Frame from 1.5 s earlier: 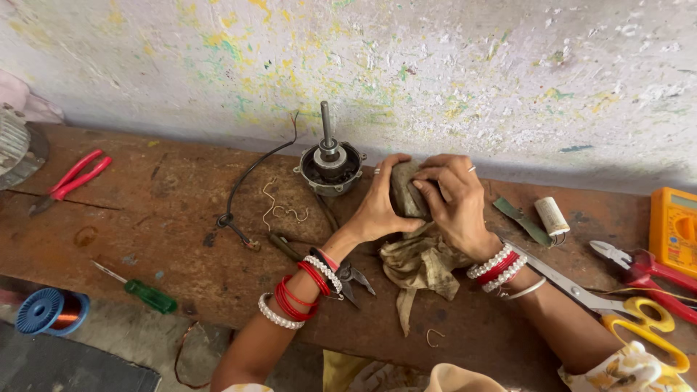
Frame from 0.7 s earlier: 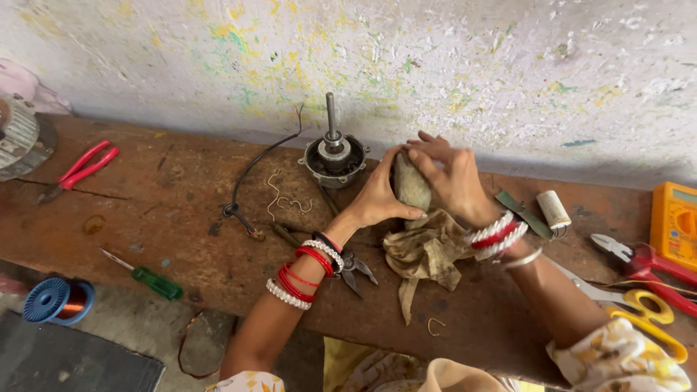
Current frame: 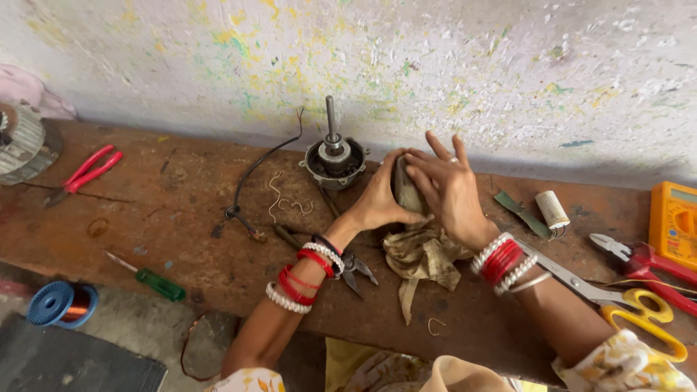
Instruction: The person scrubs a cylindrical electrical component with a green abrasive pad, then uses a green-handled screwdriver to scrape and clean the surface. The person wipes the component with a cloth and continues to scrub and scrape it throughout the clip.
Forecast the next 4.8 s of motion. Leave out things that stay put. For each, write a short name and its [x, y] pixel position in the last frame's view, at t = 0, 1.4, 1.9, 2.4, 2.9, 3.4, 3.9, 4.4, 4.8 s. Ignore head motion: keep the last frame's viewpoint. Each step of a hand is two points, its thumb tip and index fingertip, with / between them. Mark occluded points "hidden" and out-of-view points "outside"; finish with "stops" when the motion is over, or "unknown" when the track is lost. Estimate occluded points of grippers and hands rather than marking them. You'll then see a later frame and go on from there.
round grey metal motor cover: [406, 187] [401, 183] [402, 183] [407, 183] [421, 189] [413, 187] [415, 187] [405, 194] [415, 186]
green-backed sandpaper piece: hidden hidden hidden hidden [431, 161] [469, 165] [459, 182] [455, 166] [474, 158]
left hand: [423, 219]/[407, 149] [421, 218]/[407, 153] [421, 218]/[407, 153] [424, 220]/[413, 152] [429, 224]/[416, 148] [429, 210]/[408, 141] [424, 218]/[417, 148] [404, 213]/[421, 154] [423, 200]/[401, 160]
right hand: [414, 168]/[412, 155] [411, 193]/[410, 177] [409, 195]/[410, 183] [416, 190]/[417, 181] [435, 182]/[431, 154] [494, 154]/[463, 160] [475, 176]/[462, 168] [468, 176]/[464, 148] [473, 174]/[475, 150]

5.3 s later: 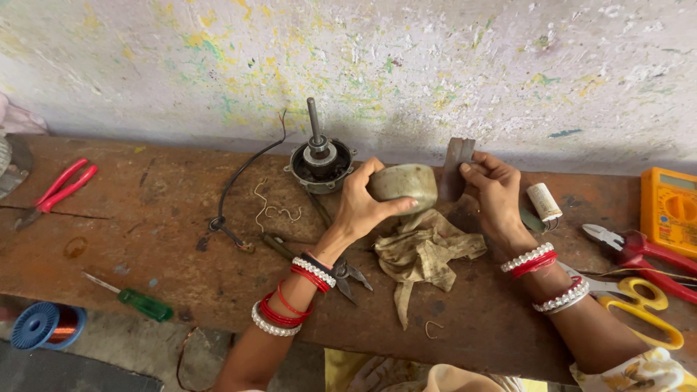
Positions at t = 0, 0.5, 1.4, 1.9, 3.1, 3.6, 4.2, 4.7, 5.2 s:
green-backed sandpaper piece: [456, 167] [454, 163] [424, 184] [456, 174] [462, 208] hidden hidden hidden hidden
narrow green-backed sandpaper strip: [530, 220] [530, 220] [530, 220] hidden [483, 166] [410, 192] [409, 175] [422, 181] hidden
left hand: [412, 203]/[389, 183] [417, 206]/[398, 192] [424, 227]/[403, 155] [417, 215]/[400, 156] [419, 219]/[405, 154] [416, 218]/[402, 161] [417, 225]/[400, 159] [421, 223]/[406, 160] [421, 226]/[410, 156]
right hand: [463, 162]/[459, 155] [467, 173]/[465, 160] [426, 191]/[426, 170] [462, 156]/[453, 160] [490, 161]/[480, 151] [426, 196]/[411, 191] [414, 185]/[404, 169] [418, 169]/[415, 162] [422, 174]/[422, 165]

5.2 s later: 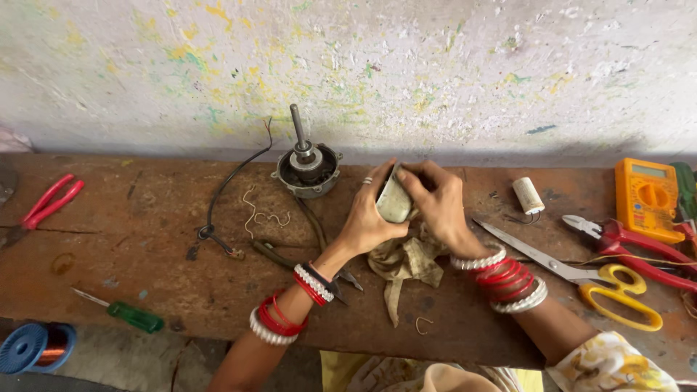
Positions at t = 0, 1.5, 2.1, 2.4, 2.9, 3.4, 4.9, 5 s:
narrow green-backed sandpaper strip: hidden hidden [424, 170] [436, 165] [415, 177] [414, 178] [395, 201] [397, 200]
right hand: [407, 175]/[407, 167] [412, 174]/[412, 176] [437, 160]/[418, 170] [452, 158]/[427, 162] [418, 181]/[417, 173] [411, 182]/[409, 167] [398, 196]/[403, 173] [395, 204]/[401, 178]

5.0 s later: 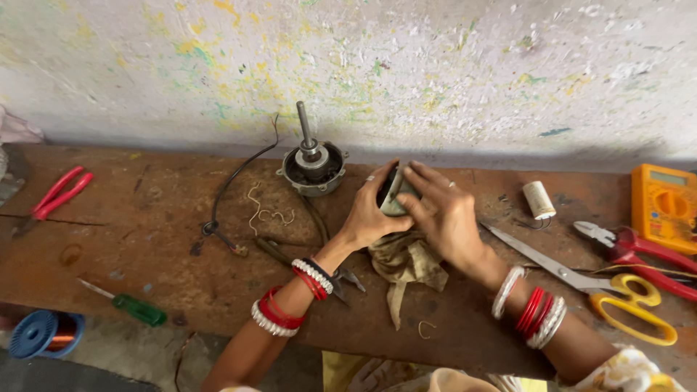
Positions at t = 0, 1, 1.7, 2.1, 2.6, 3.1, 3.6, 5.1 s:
round grey metal motor cover: [394, 192] [395, 194] [386, 181] [388, 183] [382, 178] [377, 176] [389, 187] [395, 186]
narrow green-backed sandpaper strip: [405, 193] [407, 198] [421, 190] [402, 217] [401, 208] [400, 221] [426, 160] [424, 196]
left hand: [411, 219]/[395, 159] [411, 225]/[396, 161] [399, 205]/[384, 147] [403, 204]/[382, 150] [393, 192]/[383, 148] [371, 182]/[376, 150] [405, 212]/[385, 148] [403, 202]/[392, 154]
right hand: [402, 198]/[409, 172] [404, 196]/[409, 173] [458, 155]/[423, 174] [406, 207]/[409, 180] [389, 236]/[415, 168] [392, 240]/[398, 209] [451, 166]/[449, 167] [428, 177]/[418, 171]

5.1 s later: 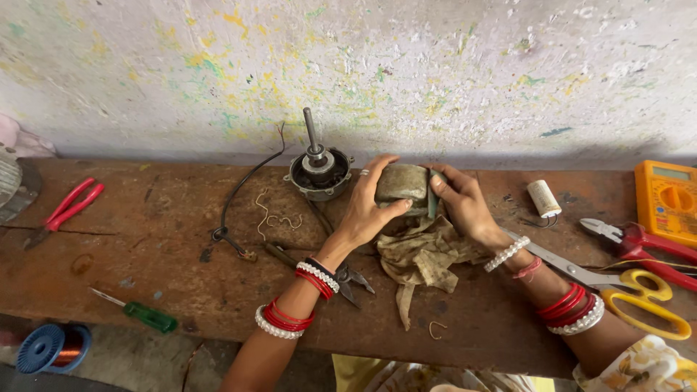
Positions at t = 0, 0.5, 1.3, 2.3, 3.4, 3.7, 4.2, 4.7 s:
round grey metal motor cover: [403, 188] [405, 184] [403, 188] [399, 185] [411, 188] [409, 190] [415, 197] [419, 195]
narrow green-backed sandpaper strip: [432, 198] [438, 197] [417, 206] [448, 173] [416, 196] [411, 199] [421, 200] [425, 198]
left hand: [412, 204]/[399, 157] [403, 196]/[385, 152] [427, 223]/[393, 159] [423, 209]/[383, 155] [430, 224]/[399, 157] [429, 222]/[397, 158] [434, 231]/[408, 166] [436, 226]/[403, 164]
right hand: [436, 179]/[426, 174] [440, 175]/[427, 182] [420, 201]/[419, 183] [455, 157]/[430, 172] [416, 196]/[417, 181] [420, 194]/[425, 189] [417, 205]/[414, 189] [429, 180]/[426, 196]

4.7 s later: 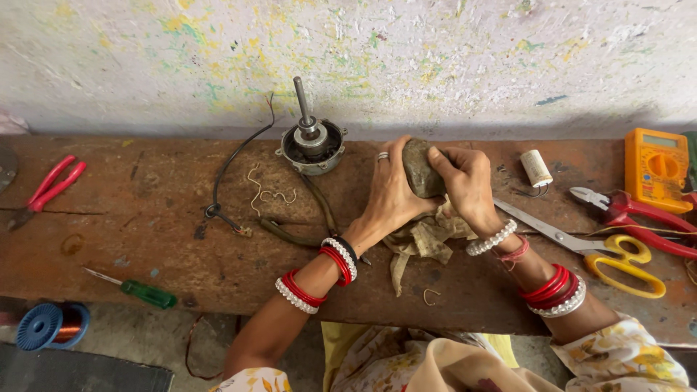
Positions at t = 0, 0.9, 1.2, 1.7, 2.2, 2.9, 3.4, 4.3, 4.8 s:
round grey metal motor cover: [423, 169] [415, 163] [411, 165] [419, 173] [417, 172] [418, 172] [417, 172] [408, 166] [408, 166]
green-backed sandpaper piece: hidden hidden [462, 180] [457, 171] [455, 173] [459, 172] [442, 145] [423, 189] [421, 191]
narrow green-backed sandpaper strip: [430, 171] [436, 167] [484, 142] hidden hidden hidden hidden [500, 190] [500, 190]
right hand: [434, 153]/[429, 170] [425, 176]/[423, 174] [488, 150]/[485, 140] [454, 190]/[468, 145] [455, 189]/[466, 152] [456, 187]/[455, 149] [453, 170]/[457, 162] [414, 186]/[414, 160] [415, 180]/[414, 159]

